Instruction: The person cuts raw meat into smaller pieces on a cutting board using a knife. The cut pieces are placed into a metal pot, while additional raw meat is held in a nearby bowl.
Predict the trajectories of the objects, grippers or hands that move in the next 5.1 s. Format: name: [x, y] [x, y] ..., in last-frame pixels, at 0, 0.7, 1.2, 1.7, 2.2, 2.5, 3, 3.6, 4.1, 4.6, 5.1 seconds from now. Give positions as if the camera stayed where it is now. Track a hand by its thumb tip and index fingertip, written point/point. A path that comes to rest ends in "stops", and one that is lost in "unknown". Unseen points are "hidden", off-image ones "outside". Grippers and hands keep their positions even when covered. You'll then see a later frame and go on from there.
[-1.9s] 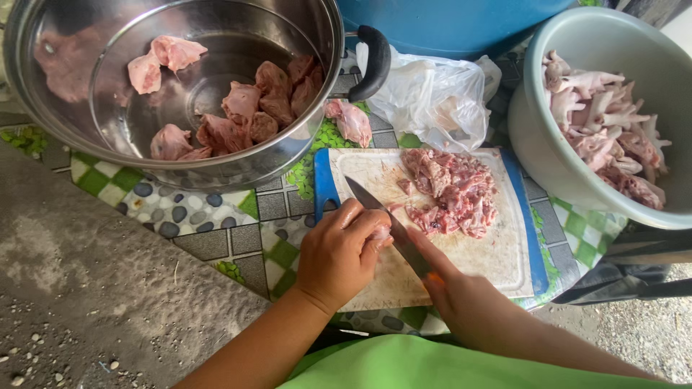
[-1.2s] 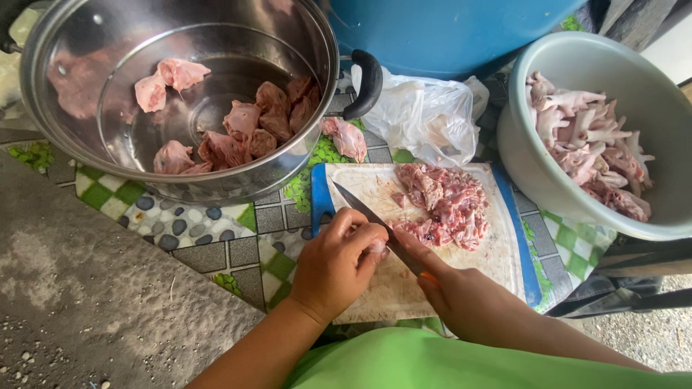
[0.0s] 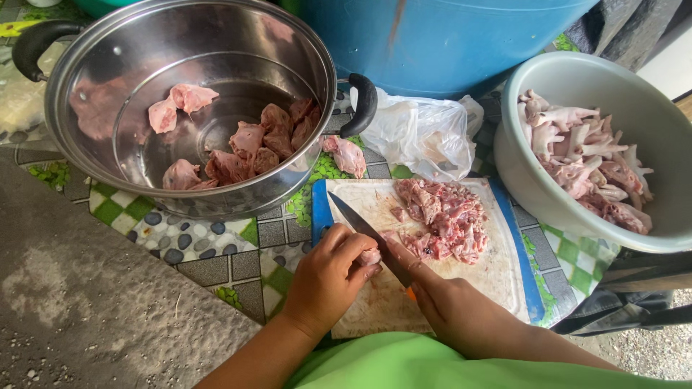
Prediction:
kitchen knife with orange handle: [389, 259] [392, 266] [429, 248] [404, 252] [391, 245] [391, 247] [393, 252] [392, 249] [391, 247] [391, 248] [383, 240]
small raw chicken piece: [369, 256] [360, 255] [371, 255] [376, 248] [373, 240] [372, 243] [373, 247] [373, 245] [374, 248] [374, 260] [372, 248]
left hand: [375, 268]/[370, 249] [366, 258]/[362, 249] [369, 267]/[376, 260] [382, 260]/[381, 239] [382, 254]/[376, 232] [384, 256]/[375, 235] [387, 257]/[377, 238] [385, 256]/[377, 236] [378, 262]/[377, 242] [381, 263]/[379, 247] [374, 258]/[375, 239]
right hand: [417, 299]/[392, 240] [428, 312]/[405, 253] [451, 284]/[441, 247] [425, 284]/[408, 241] [414, 279]/[401, 236] [410, 278]/[397, 234] [407, 280]/[391, 232] [406, 279]/[395, 230] [401, 265]/[384, 218] [413, 289]/[399, 231] [430, 298]/[406, 253]

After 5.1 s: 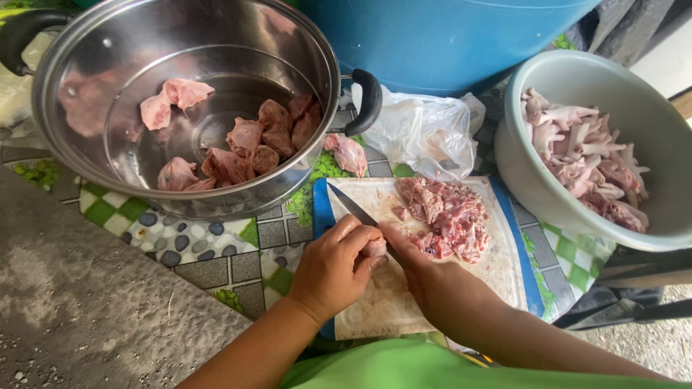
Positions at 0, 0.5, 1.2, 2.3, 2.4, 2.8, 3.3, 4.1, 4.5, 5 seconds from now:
kitchen knife with orange handle: [383, 238] [398, 256] [415, 229] [387, 244] [389, 251] [389, 250] [383, 244] [419, 252] [407, 262] [387, 243]
left hand: [377, 258]/[378, 239] [382, 261]/[380, 248] [383, 266]/[387, 251] [378, 256]/[383, 243] [381, 257]/[382, 245] [377, 255]/[377, 245] [378, 252]/[378, 244] [391, 263]/[387, 237] [393, 257]/[380, 234] [385, 254]/[377, 235]
right hand: [431, 295]/[406, 251] [432, 304]/[410, 242] [436, 255]/[420, 213] [405, 285]/[398, 229] [412, 296]/[400, 235] [410, 294]/[399, 237] [404, 285]/[397, 229] [429, 282]/[417, 233] [430, 307]/[421, 255] [416, 293]/[407, 237]

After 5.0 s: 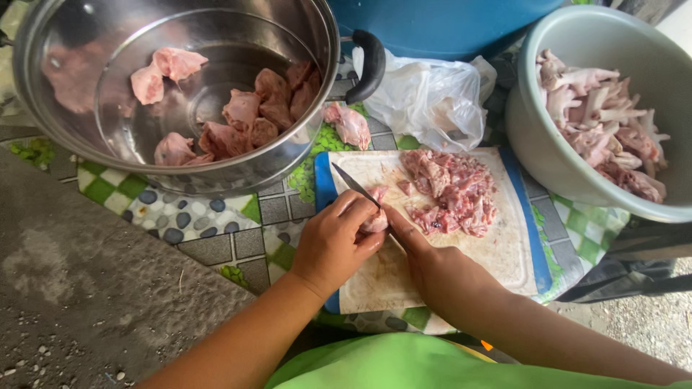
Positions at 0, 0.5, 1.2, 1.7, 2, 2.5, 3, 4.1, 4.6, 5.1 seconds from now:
kitchen knife with orange handle: [384, 220] [416, 226] [368, 202] [396, 234] [398, 224] [411, 207] [391, 229] [417, 205] [417, 206] [391, 212]
small raw chicken piece: [374, 221] [370, 225] [373, 228] [367, 228] [371, 235] [375, 236] [369, 245] [381, 216] [387, 223] [372, 226]
left hand: [380, 232]/[372, 213] [375, 236]/[369, 220] [377, 238]/[371, 223] [372, 233]/[367, 220] [377, 243]/[371, 228] [379, 246]/[376, 227] [377, 250]/[373, 234] [368, 185]/[381, 213] [381, 194]/[390, 219] [371, 201]/[379, 220]
right hand: [413, 271]/[404, 214] [443, 268]/[429, 220] [398, 252]/[385, 195] [445, 291]/[418, 224] [445, 281]/[414, 214] [438, 251]/[418, 193] [431, 282]/[409, 226] [430, 245]/[431, 244] [426, 242]/[429, 235] [401, 246]/[411, 244]

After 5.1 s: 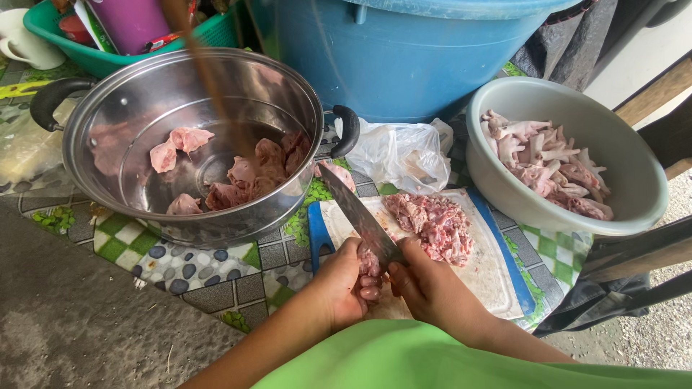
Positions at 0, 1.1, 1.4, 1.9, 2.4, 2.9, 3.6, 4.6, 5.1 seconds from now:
kitchen knife with orange handle: [381, 244] [432, 250] [421, 261] [391, 245] [385, 235] [387, 224] [391, 216] [400, 225] [384, 236]
small raw chicken piece: [367, 263] [355, 269] [371, 262] [385, 257] [377, 267] [376, 261] [378, 255] [370, 253] [373, 265]
left hand: [363, 241]/[372, 256] [373, 283]/[365, 273] [387, 276]/[378, 255] [392, 260]/[378, 247] [384, 252]/[380, 265] [366, 245]/[379, 247] [372, 242]/[387, 249] [354, 232]/[378, 251] [367, 238]/[377, 259]
right hand: [392, 274]/[401, 271] [453, 271]/[454, 261] [444, 286]/[445, 282] [399, 286]/[396, 265] [386, 270]/[387, 249] [383, 271]/[391, 246] [383, 264]/[392, 221] [403, 254]/[403, 251] [391, 268]/[396, 256]

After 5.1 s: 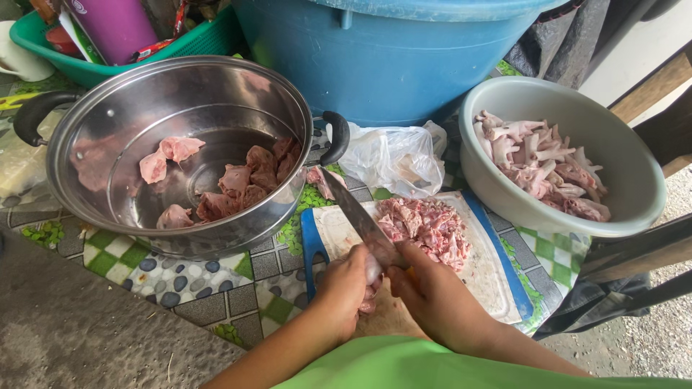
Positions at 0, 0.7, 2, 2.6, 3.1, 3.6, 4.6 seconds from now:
small raw chicken piece: [371, 272] [377, 286] [372, 289] [376, 288] [376, 291] [377, 288] [374, 267]
left hand: [364, 245]/[375, 266] [390, 264]/[389, 265] [377, 268]/[375, 275] [381, 271]/[377, 276] [384, 277]/[387, 276] [384, 273]/[385, 278] [389, 286]/[392, 271]
right hand: [388, 276]/[394, 263] [397, 282]/[395, 267] [394, 284]/[383, 260] [397, 282]/[391, 262] [398, 287]/[389, 265] stops

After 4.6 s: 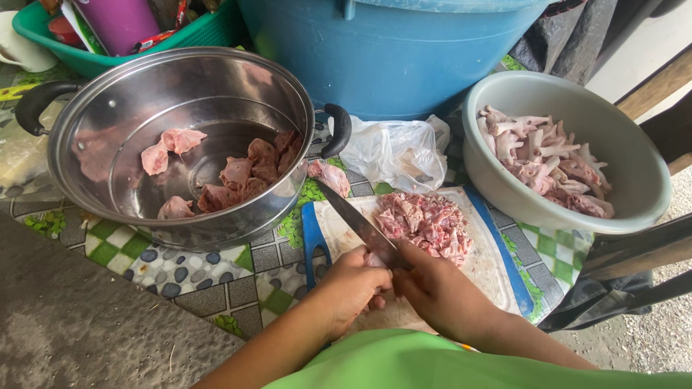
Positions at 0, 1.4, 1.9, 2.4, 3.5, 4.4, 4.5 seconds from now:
kitchen knife with orange handle: [381, 246] [389, 239] [399, 231] [387, 242] [388, 237] [396, 240] [398, 238]
small raw chicken piece: [374, 263] [371, 255] [365, 242] [366, 254] [366, 253] [359, 248] [357, 240]
left hand: [389, 281]/[392, 266] [383, 275]/[380, 262] [378, 254]/[378, 237] [377, 265]/[379, 259] [355, 237]/[370, 244] [371, 247]/[368, 235] [371, 246]/[363, 225]
right hand: [400, 284]/[397, 271] [402, 274]/[394, 264] [406, 262]/[401, 248] [403, 277]/[388, 242] [398, 273]/[390, 257] [401, 270]/[404, 259] [405, 272]/[414, 262]

